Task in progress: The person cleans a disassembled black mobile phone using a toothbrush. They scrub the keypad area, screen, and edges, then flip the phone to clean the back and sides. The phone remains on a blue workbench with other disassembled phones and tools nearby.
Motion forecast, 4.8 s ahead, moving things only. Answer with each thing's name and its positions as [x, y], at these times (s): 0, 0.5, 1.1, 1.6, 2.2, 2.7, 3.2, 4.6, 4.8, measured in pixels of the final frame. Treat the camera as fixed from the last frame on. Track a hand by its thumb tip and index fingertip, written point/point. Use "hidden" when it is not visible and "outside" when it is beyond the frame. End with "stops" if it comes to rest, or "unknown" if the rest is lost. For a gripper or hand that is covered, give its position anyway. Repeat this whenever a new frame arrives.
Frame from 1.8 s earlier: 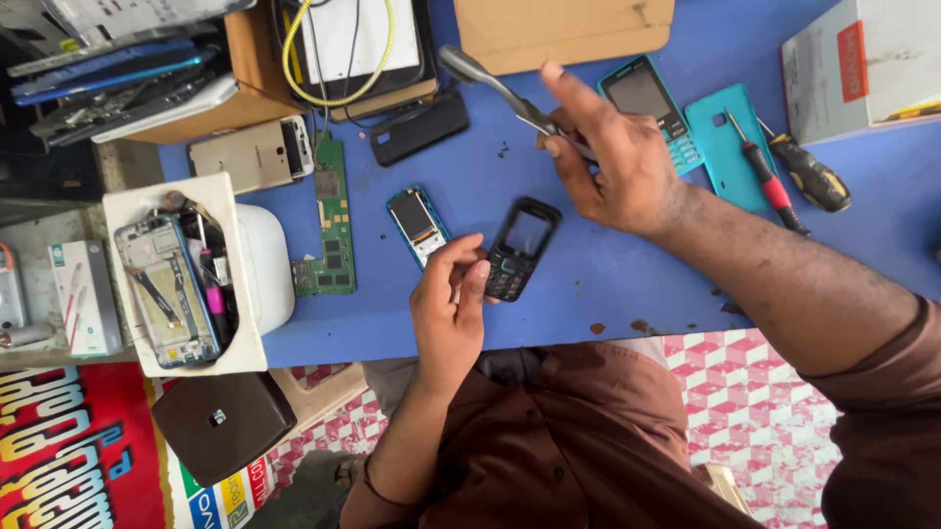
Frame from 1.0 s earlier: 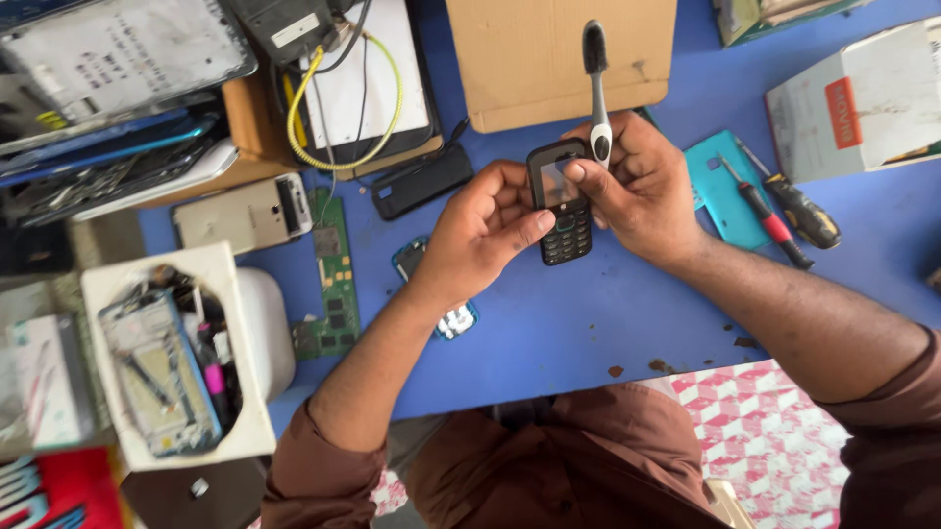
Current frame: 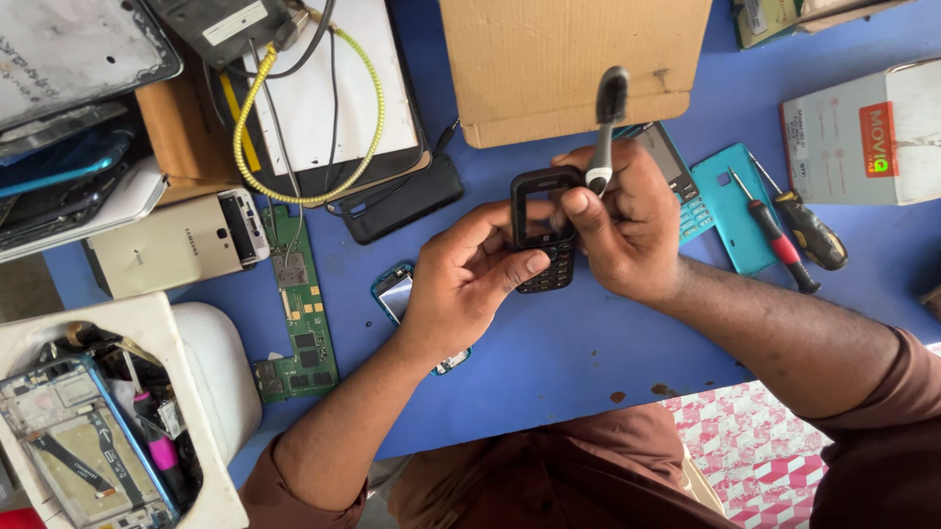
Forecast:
black keypad phone front casing: [545, 231] [552, 227] [552, 229] [553, 235] [513, 205] [469, 176] [489, 181] [489, 193] [457, 170]
gray and white toothbrush: [600, 165] [609, 163] [611, 168] [610, 171] [568, 170] [538, 202] [526, 203] [548, 189] [548, 163]
left hand: [542, 259]/[542, 209] [526, 235]/[529, 209] [520, 234]/[525, 241] [521, 235]/[521, 255] [507, 226]/[501, 200] [471, 213]/[456, 169] [489, 219]/[471, 168] [484, 212]/[471, 160] [464, 200]/[446, 155]
right hand: [572, 197]/[576, 168] [577, 191]/[586, 162] [575, 193]/[588, 166] [574, 197]/[587, 169] [573, 195]/[565, 157] [556, 199]/[531, 189] [552, 198]/[522, 188] [566, 184]/[541, 187] [572, 181]/[531, 172]

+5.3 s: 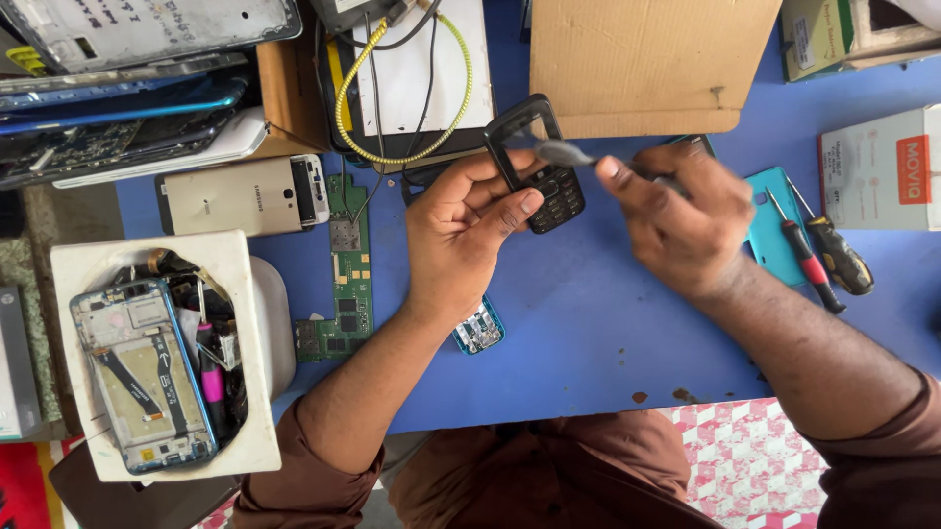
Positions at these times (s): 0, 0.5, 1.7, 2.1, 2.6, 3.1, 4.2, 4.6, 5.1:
black keypad phone front casing: [535, 165] [539, 169] [574, 189] [571, 190] [568, 192] [561, 185] [572, 203] [569, 203] [564, 203]
gray and white toothbrush: [617, 168] [606, 169] [627, 191] [624, 196] [651, 195] [655, 181] [604, 216] [644, 185] [632, 193]
left hand: [532, 197]/[524, 161] [532, 197]/[529, 162] [560, 213]/[564, 175] [561, 211]/[563, 184] [566, 205]/[562, 177] [563, 201]/[561, 171] [563, 223]/[565, 185] [561, 224]/[566, 185] [557, 216]/[561, 188]
right hand: [616, 183]/[592, 173] [616, 182]/[590, 174] [605, 196]/[611, 179] [607, 210]/[647, 183] [628, 212]/[670, 180] [628, 204]/[672, 178] [594, 203]/[635, 187] [609, 194]/[646, 181] [605, 201]/[646, 188]

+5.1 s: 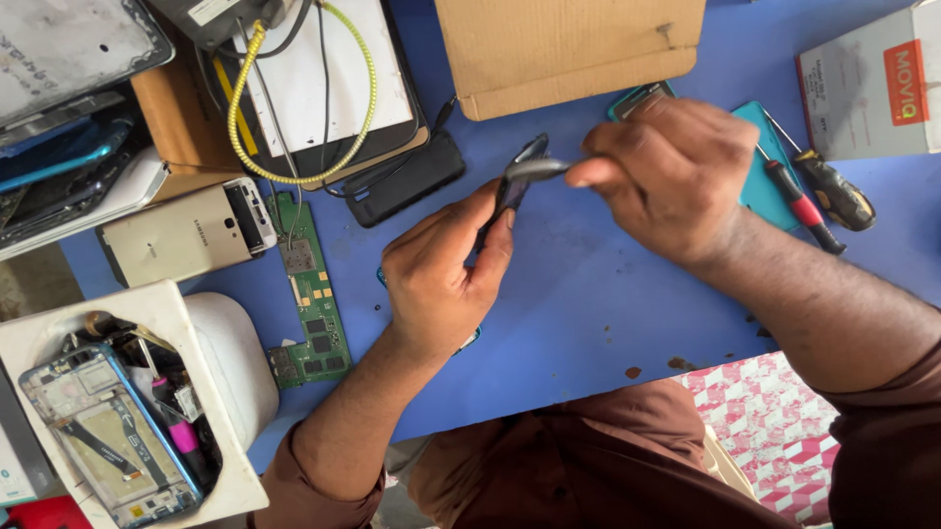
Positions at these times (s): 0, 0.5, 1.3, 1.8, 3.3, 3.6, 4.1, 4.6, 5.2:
black keypad phone front casing: [507, 195] [498, 189] [509, 198] [505, 194] [541, 206] [522, 194] [517, 196] [510, 192] [494, 181]
gray and white toothbrush: [582, 170] [579, 151] [597, 146] [592, 148] [619, 120] [591, 162] [584, 140] [579, 170] [575, 152]
left hand: [505, 210]/[499, 181] [495, 210]/[493, 175] [504, 223]/[502, 182] [493, 210]/[494, 167] [525, 219]/[529, 176] [508, 207]/[508, 164] [509, 210]/[500, 164] [512, 213]/[464, 141] [498, 213]/[485, 161]
right hand: [553, 185]/[598, 161] [546, 172]/[592, 155] [562, 165]/[601, 150] [566, 150]/[601, 131] [607, 125]/[627, 122] [573, 160]/[609, 143] [551, 163]/[593, 148] [544, 186]/[590, 159] [549, 176]/[587, 153]

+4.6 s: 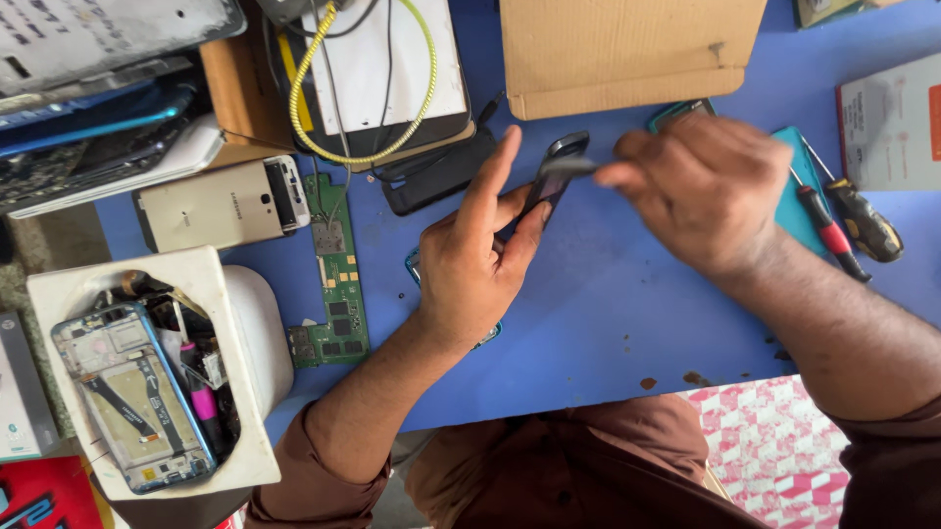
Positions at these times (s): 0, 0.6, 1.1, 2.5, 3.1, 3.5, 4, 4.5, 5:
black keypad phone front casing: [545, 188] [529, 176] [533, 172] [529, 161] [544, 170] [541, 168] [519, 151] [515, 156] [495, 148]
gray and white toothbrush: [615, 172] [612, 155] [621, 161] [626, 138] [624, 135] [609, 173] [610, 166] [590, 178] [588, 163]
left hand: [544, 210]/[507, 133] [529, 208]/[521, 157] [531, 213]/[520, 160] [533, 197]/[517, 151] [542, 192]/[527, 159] [538, 195]/[526, 150] [521, 191]/[504, 149] [519, 191]/[490, 144] [504, 179]/[474, 121]
right hand: [579, 185]/[627, 162] [584, 176]/[622, 157] [587, 180]/[624, 161] [599, 171]/[642, 138] [597, 159]/[642, 131] [594, 183]/[634, 147] [600, 174]/[638, 141] [577, 178]/[623, 152] [571, 177]/[623, 169]

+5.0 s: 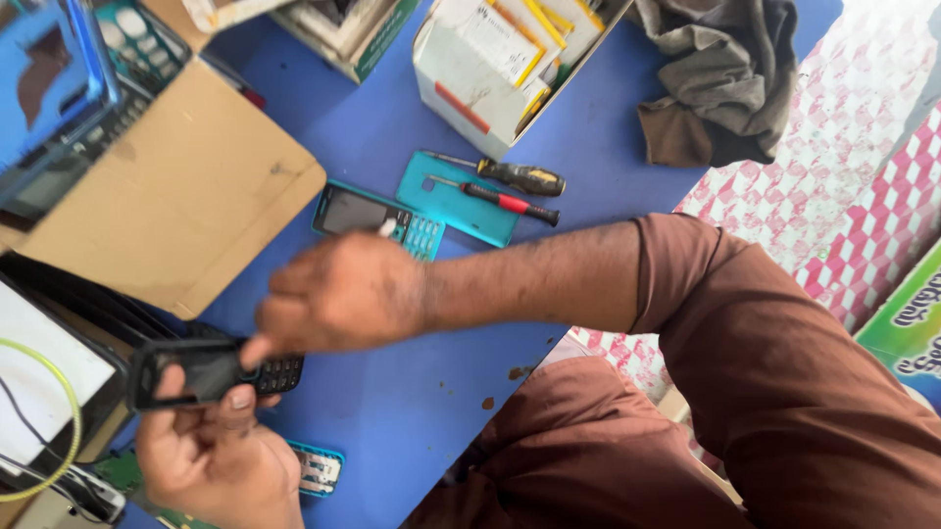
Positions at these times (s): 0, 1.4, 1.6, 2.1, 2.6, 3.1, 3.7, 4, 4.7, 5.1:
black keypad phone front casing: [218, 372] [235, 375] [217, 396] [231, 408] [233, 408] [234, 395] [214, 363] [195, 373] [186, 367] [205, 370]
gray and white toothbrush: [265, 341] [246, 323] [253, 331] [249, 303] [258, 330] [273, 335] [272, 299] [268, 315] [266, 295] [282, 333]
left hand: [243, 386]/[184, 371] [242, 399]/[227, 380] [216, 424]/[200, 378] [212, 427]/[200, 362] [219, 423]/[190, 357] [274, 401]/[178, 363] [244, 410]/[219, 381] [184, 437]/[209, 383] [178, 434]/[182, 405] [196, 431]/[203, 405]
right hand: [260, 361]/[300, 315] [233, 341]/[248, 310] [234, 340]/[248, 311] [228, 321]/[251, 295] [235, 338]/[257, 308] [257, 350]/[269, 315] [253, 306]/[270, 289] [256, 326]/[269, 301] [254, 312]/[264, 287] [261, 326]/[281, 299]

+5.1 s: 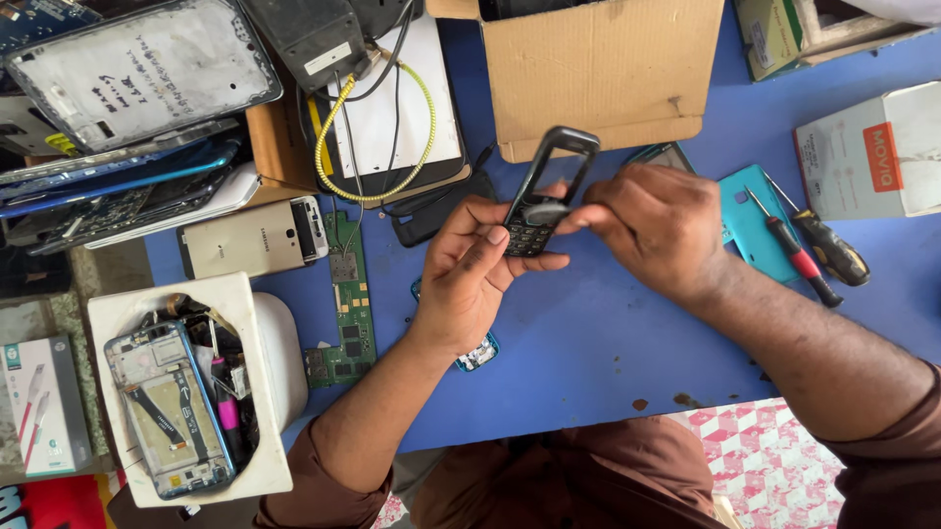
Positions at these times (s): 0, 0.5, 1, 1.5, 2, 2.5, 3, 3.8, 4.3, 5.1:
black keypad phone front casing: [545, 193] [541, 185] [553, 195] [551, 187] [552, 192] [550, 195] [552, 195] [553, 213] [550, 190] [525, 185]
gray and white toothbrush: [585, 213] [617, 163] [589, 219] [625, 173] [590, 210] [614, 189] [586, 226] [570, 246] [593, 214] [582, 241]
left hand: [495, 228]/[514, 215] [497, 227]/[509, 214] [502, 230]/[516, 216] [501, 232]/[515, 222] [504, 232]/[537, 206] [506, 241]/[543, 210] [498, 232]/[535, 208] [496, 221]/[513, 209] [519, 237]/[527, 213] [523, 235]/[512, 206]
right hand: [581, 196]/[609, 190] [599, 169]/[622, 169] [588, 195]/[625, 187] [597, 186]/[629, 185] [582, 194]/[606, 189] [589, 190]/[614, 184] [566, 231]/[598, 208] [565, 252]/[597, 233] [575, 212]/[594, 202] [568, 241]/[597, 212]

